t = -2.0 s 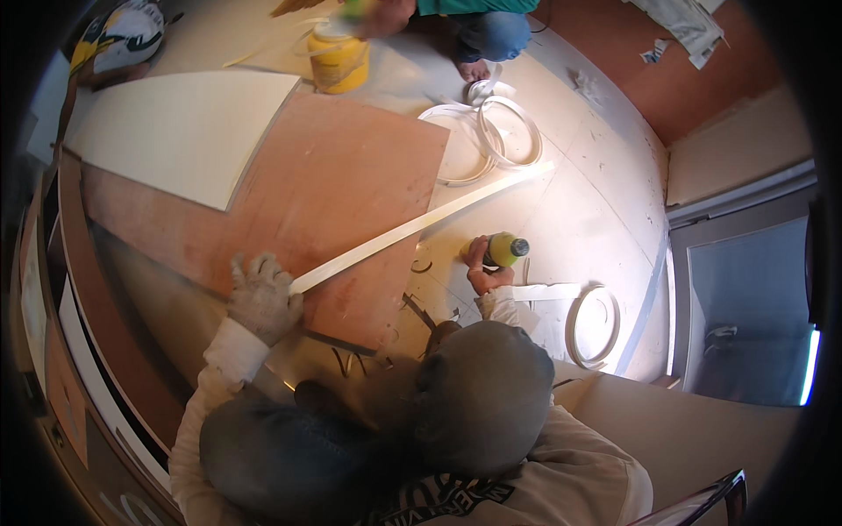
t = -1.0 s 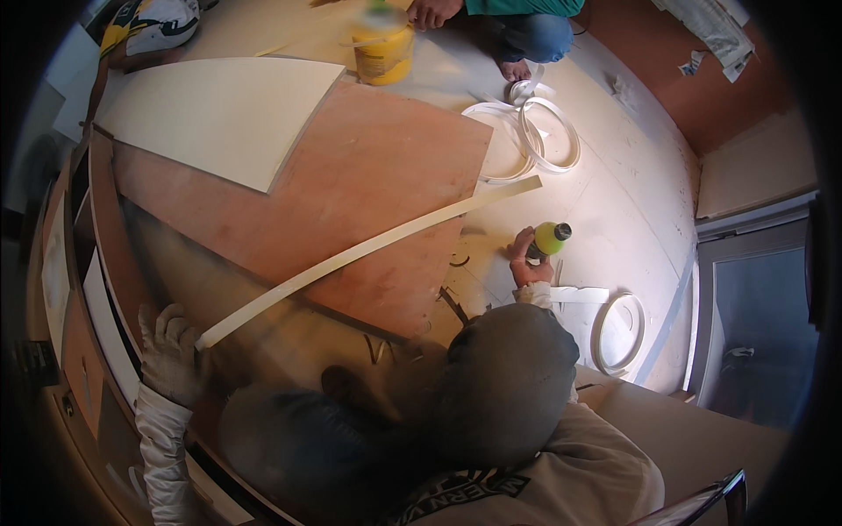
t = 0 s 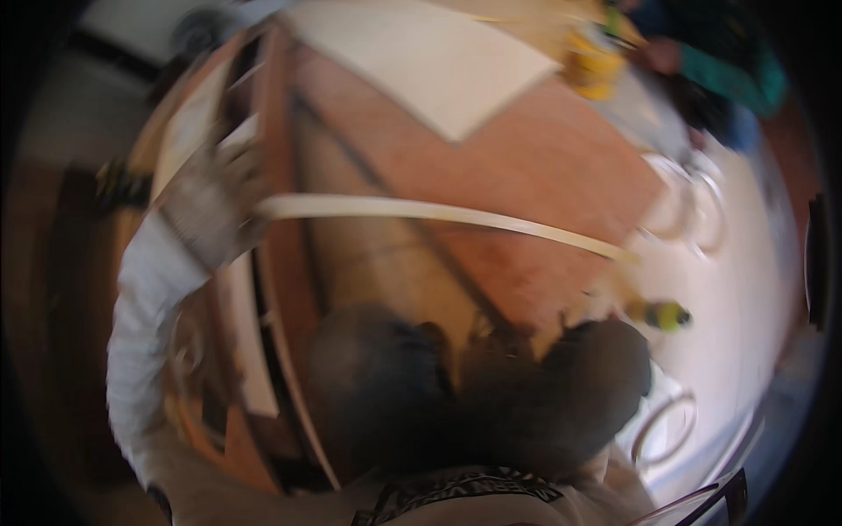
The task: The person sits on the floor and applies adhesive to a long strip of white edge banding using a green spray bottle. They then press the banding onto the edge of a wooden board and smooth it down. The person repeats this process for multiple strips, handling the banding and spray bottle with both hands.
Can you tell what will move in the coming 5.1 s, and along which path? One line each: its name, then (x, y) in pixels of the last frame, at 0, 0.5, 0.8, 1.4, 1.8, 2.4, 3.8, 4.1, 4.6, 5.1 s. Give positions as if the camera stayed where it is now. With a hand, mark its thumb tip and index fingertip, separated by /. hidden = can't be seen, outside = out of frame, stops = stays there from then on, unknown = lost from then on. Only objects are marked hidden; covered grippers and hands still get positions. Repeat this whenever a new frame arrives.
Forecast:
long cream edge banding strip: (447, 213) (174, 243) (75, 287) (104, 416) (150, 458) (154, 458) (149, 468) (151, 461) (153, 452) (155, 449)
left hand: (245, 225)/(246, 199) (89, 270)/(79, 253) unknown
right hand: (635, 316)/(609, 298) (606, 232)/(572, 212) (511, 230)/(479, 219) (495, 227)/(470, 214) (503, 237)/(471, 219) (510, 236)/(474, 212) (518, 235)/(481, 214) (518, 236)/(481, 214) (510, 239)/(477, 217) (512, 240)/(476, 216)

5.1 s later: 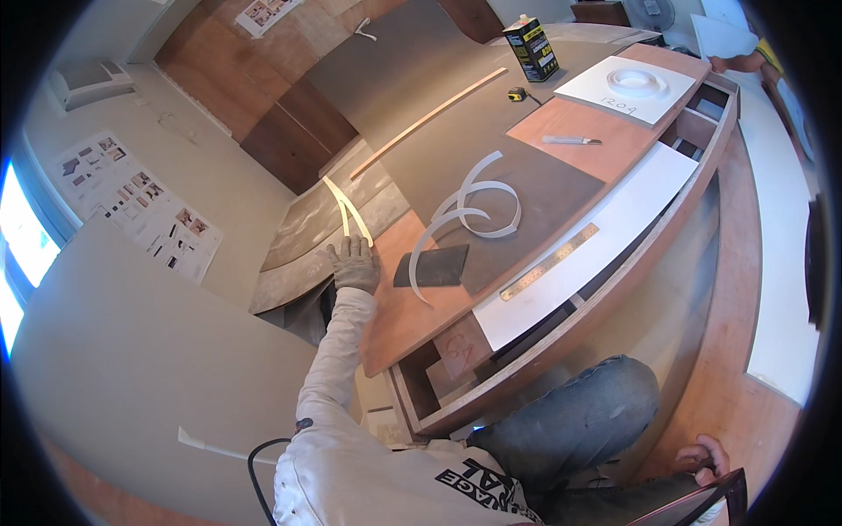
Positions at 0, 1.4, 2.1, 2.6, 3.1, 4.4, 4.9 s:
left hand: (374, 256)/(363, 238) (779, 345)/(800, 340) (703, 493)/(715, 508) (688, 504)/(702, 518) (695, 508)/(706, 513) unknown
right hand: (699, 473)/(706, 433) outside outside outside unknown

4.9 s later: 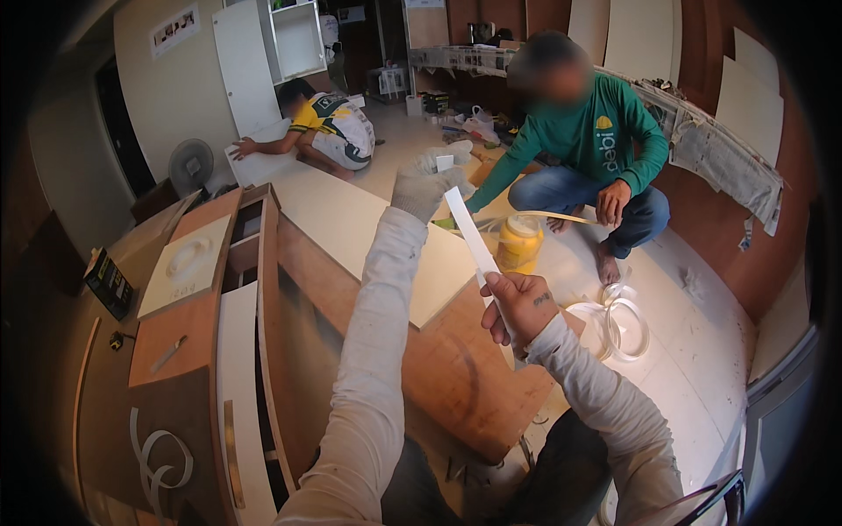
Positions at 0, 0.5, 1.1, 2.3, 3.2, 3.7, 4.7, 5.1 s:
curled white edge banding strip: (489, 279) (506, 297) (532, 304) (513, 229) (538, 215) (517, 227) (488, 278) (506, 247)
left hand: (462, 174)/(463, 152) (509, 185)/(515, 172) (566, 188)/(570, 173) (481, 114)/(495, 108) (539, 156)/(547, 117) (487, 109)/(490, 82) (512, 145)/(478, 101) (508, 165)/(504, 158)
right hand: (490, 274)/(485, 298) (509, 256)/(496, 289) (543, 212)/(527, 233) (470, 166)/(468, 189) (495, 182)/(493, 187) (494, 249)/(486, 240) (499, 142)/(497, 129) (505, 136)/(505, 133)

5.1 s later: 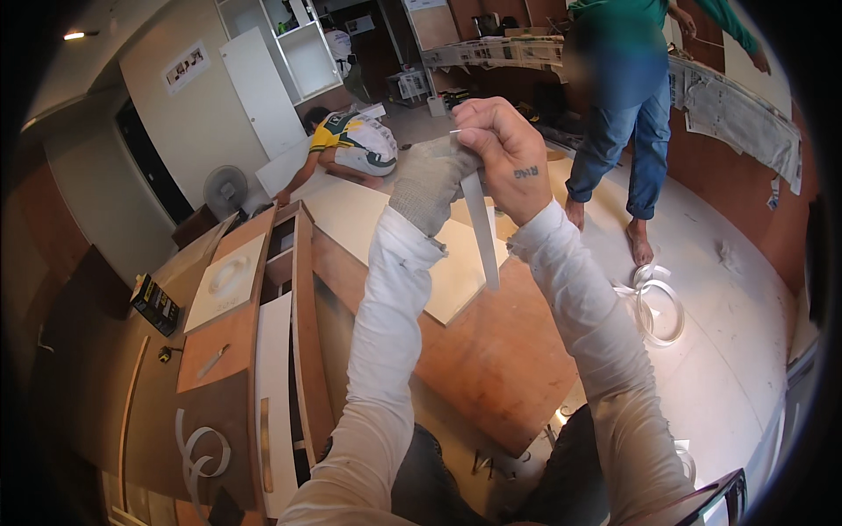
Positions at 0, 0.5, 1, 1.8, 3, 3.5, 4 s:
curled white edge banding strip: (484, 239) (457, 194) (554, 129) (523, 118) (650, 63) (561, 82) (562, 96)
left hand: (481, 160)/(480, 153) (469, 154)/(475, 153) (474, 182)/(474, 186) (509, 179)/(504, 188) (484, 182)/(471, 129) (538, 172)/(527, 141) (518, 152)/(515, 164)
right hand: (464, 134)/(463, 131) (546, 73)/(528, 67) unknown

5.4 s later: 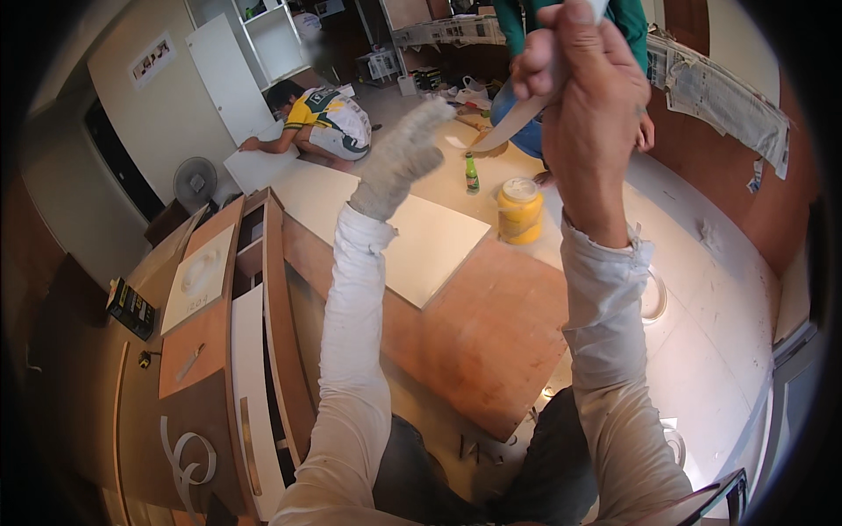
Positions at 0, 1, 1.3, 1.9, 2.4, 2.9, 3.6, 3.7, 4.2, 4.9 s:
curled white edge banding strip: (559, 68) (386, 118) (385, 163) (432, 204) (434, 235) (496, 251) (491, 211) (495, 216) (502, 220) (494, 223)
left hand: (443, 149)/(441, 111) (396, 117)/(393, 99) (348, 142)/(353, 137) (303, 216)/(303, 215) (309, 199)/(303, 194) (404, 140)/(405, 128) (401, 159)/(401, 149) (406, 161)/(408, 152) (428, 154)/(427, 150) (434, 145)/(437, 140)
right hand: (592, 8)/(555, 19) (421, 155)/(429, 162) (442, 189)/(451, 187) (563, 193)/(571, 203) (575, 244)/(579, 246) (433, 166)/(429, 188) (442, 173)/(447, 189) (439, 170)/(443, 185) (434, 152)/(431, 169) (438, 159)/(422, 163)

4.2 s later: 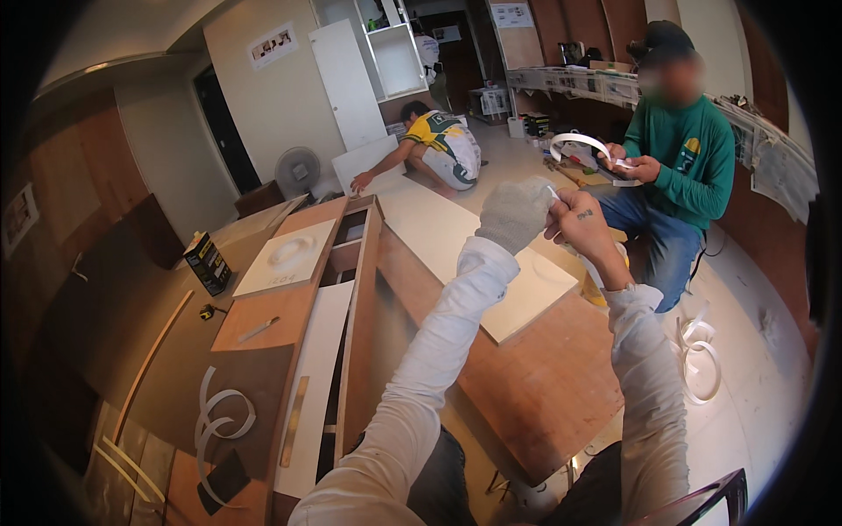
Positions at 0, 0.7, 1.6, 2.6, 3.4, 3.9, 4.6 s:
curled white edge banding strip: (596, 274) (589, 275) (569, 279) (531, 267) (528, 220) (542, 302) (526, 314)
left hand: (546, 201)/(544, 197) (554, 195)/(556, 190) (554, 175)/(562, 172) (376, 147)/(402, 119) (441, 149)/(484, 154) (519, 173)/(534, 183) (561, 188)/(565, 199)
right hand: (551, 200)/(545, 216) (552, 208)/(538, 208) (548, 213)/(544, 221) (506, 254)/(501, 260) (533, 225)/(537, 241) (552, 182)/(537, 177) (569, 150)/(556, 149)

